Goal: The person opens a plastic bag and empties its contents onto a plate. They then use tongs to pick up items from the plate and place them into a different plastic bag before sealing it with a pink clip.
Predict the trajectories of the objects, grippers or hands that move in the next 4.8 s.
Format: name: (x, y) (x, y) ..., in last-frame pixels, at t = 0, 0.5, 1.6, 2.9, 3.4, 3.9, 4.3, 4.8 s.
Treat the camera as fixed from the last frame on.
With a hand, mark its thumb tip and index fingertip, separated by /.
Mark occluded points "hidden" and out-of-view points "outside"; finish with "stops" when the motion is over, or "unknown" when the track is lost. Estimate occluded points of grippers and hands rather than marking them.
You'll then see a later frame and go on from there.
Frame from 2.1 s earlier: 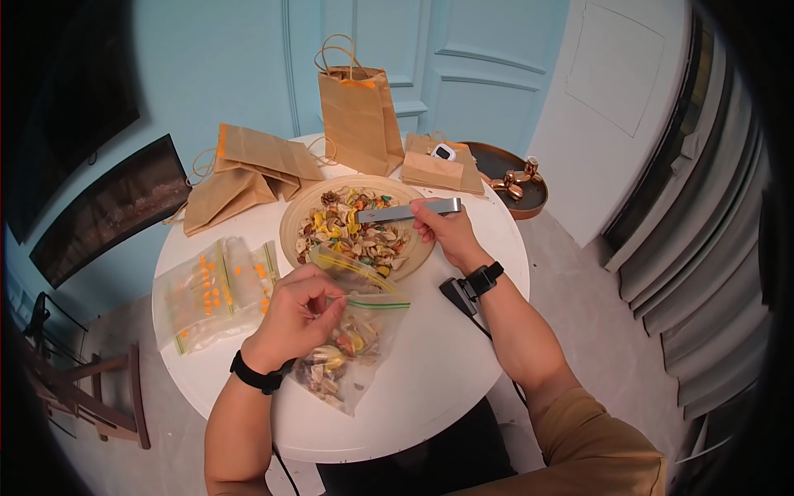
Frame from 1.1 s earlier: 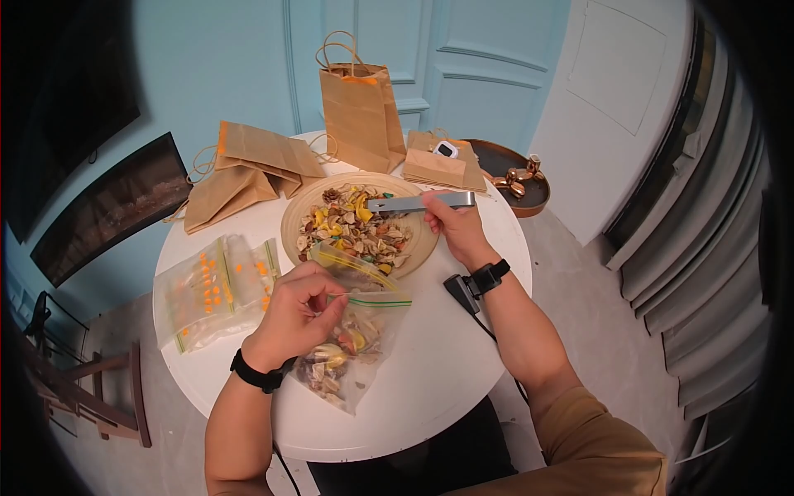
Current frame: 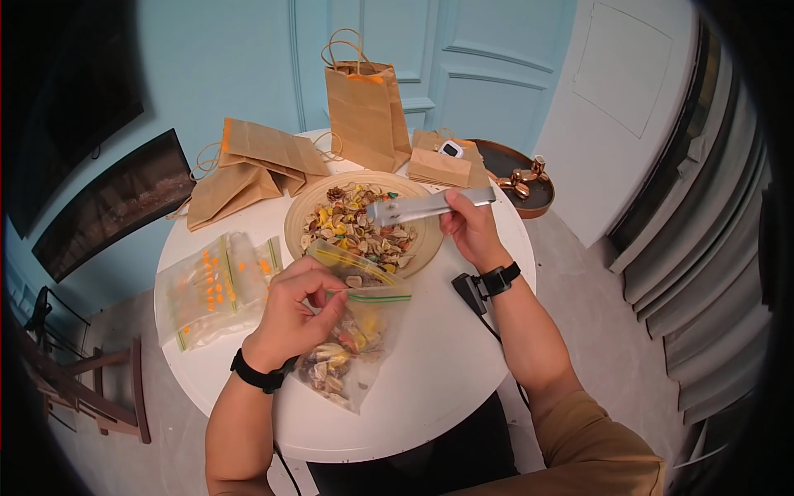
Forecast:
metal tongs: (431, 205) (437, 210) (427, 205) (442, 212) (416, 218) (414, 216) (425, 209) (441, 203)
right hand: (449, 196)/(442, 195) (444, 198)/(445, 203) (435, 198)/(431, 199) (448, 192)/(450, 203) (423, 205)/(425, 217) (418, 210)/(419, 220) (430, 204)/(427, 206) (449, 191)/(451, 201)

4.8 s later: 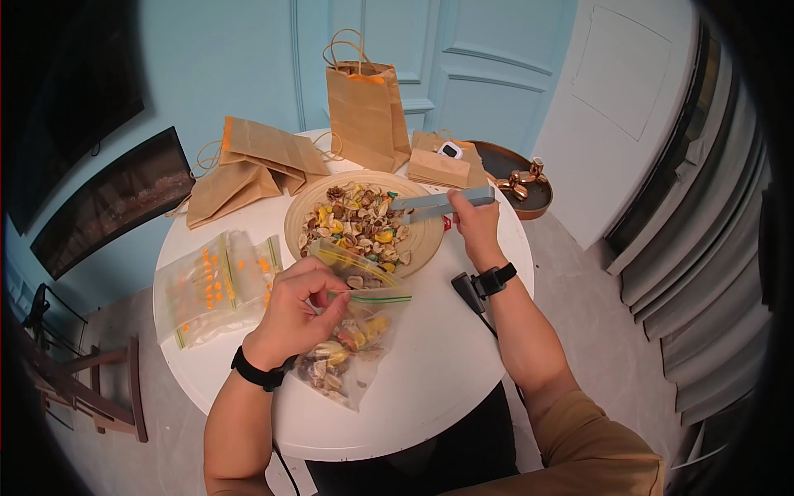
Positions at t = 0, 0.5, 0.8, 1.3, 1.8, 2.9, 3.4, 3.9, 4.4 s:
metal tongs: (440, 202) (422, 211) (420, 214) (429, 207) (423, 229) (416, 220) (418, 220) (429, 209) (430, 226)
yellow dried petal: (385, 236) (385, 236) (382, 232) (378, 226) (357, 276) hidden hidden hidden hidden
right hand: (449, 191)/(451, 201) (429, 201)/(433, 211) (423, 207)/(425, 211) (436, 199)/(434, 202) (433, 215)/(428, 215) (423, 205)/(424, 218) (423, 209)/(424, 215) (438, 198)/(433, 201) (441, 210)/(434, 207)

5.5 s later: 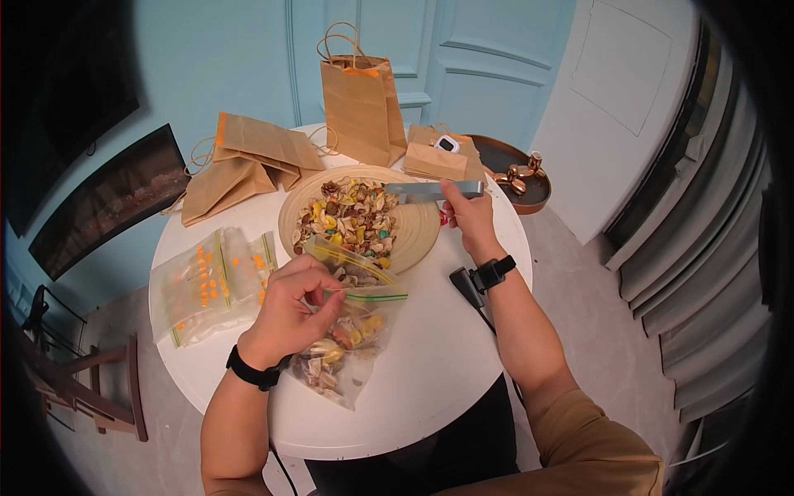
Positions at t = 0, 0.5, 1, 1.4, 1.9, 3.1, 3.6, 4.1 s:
metal tongs: (433, 190) (420, 196) (415, 201) (421, 199) (426, 193) (436, 198) (411, 206) (422, 198)
right hand: (443, 181)/(444, 193) (429, 191)/(431, 201) (424, 196)/(423, 199) (429, 194)/(427, 195) (439, 187)/(433, 187) (447, 183)/(450, 196) (419, 199)/(417, 205) (435, 191)/(433, 196)

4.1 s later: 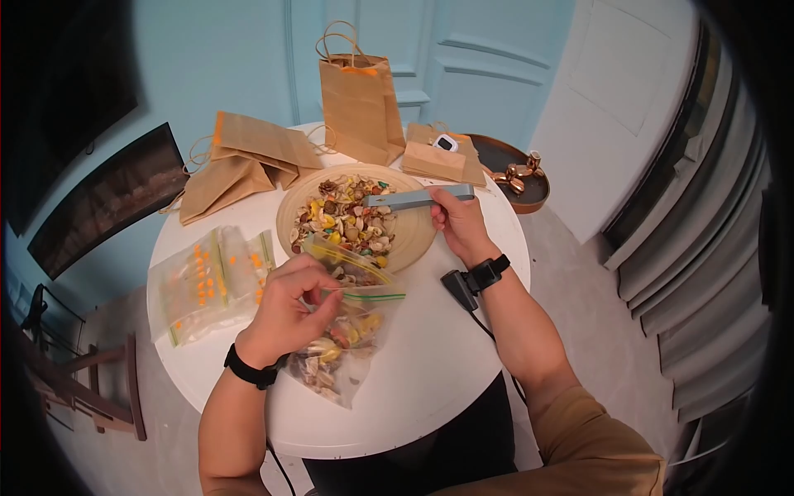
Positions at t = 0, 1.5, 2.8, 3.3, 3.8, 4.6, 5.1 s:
metal tongs: (419, 197) (410, 213) (424, 195) (413, 219) (422, 211) (407, 211) (430, 197)
right hand: (433, 190)/(431, 195) (422, 198)/(421, 214) (441, 188)/(432, 185) (435, 200)/(425, 203) (435, 193)/(440, 202) (419, 198)/(421, 211) (443, 182)/(443, 193)

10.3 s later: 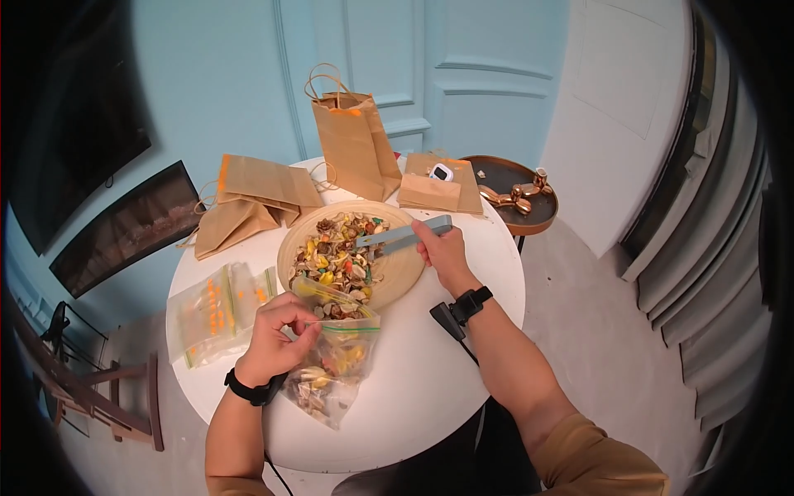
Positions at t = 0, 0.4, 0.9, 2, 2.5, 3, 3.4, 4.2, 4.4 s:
metal tongs: (404, 234) (402, 235) (395, 241) (407, 230) (412, 242) (390, 247) (389, 243) (393, 249) (397, 244)
right hand: (413, 222)/(418, 238) (409, 225)/(416, 243) (402, 236)/(401, 238) (420, 221)/(421, 238) (422, 223)/(425, 244) (394, 242)/(400, 255) (391, 243)/(397, 254) (400, 243)/(397, 241) (404, 237)/(401, 236)

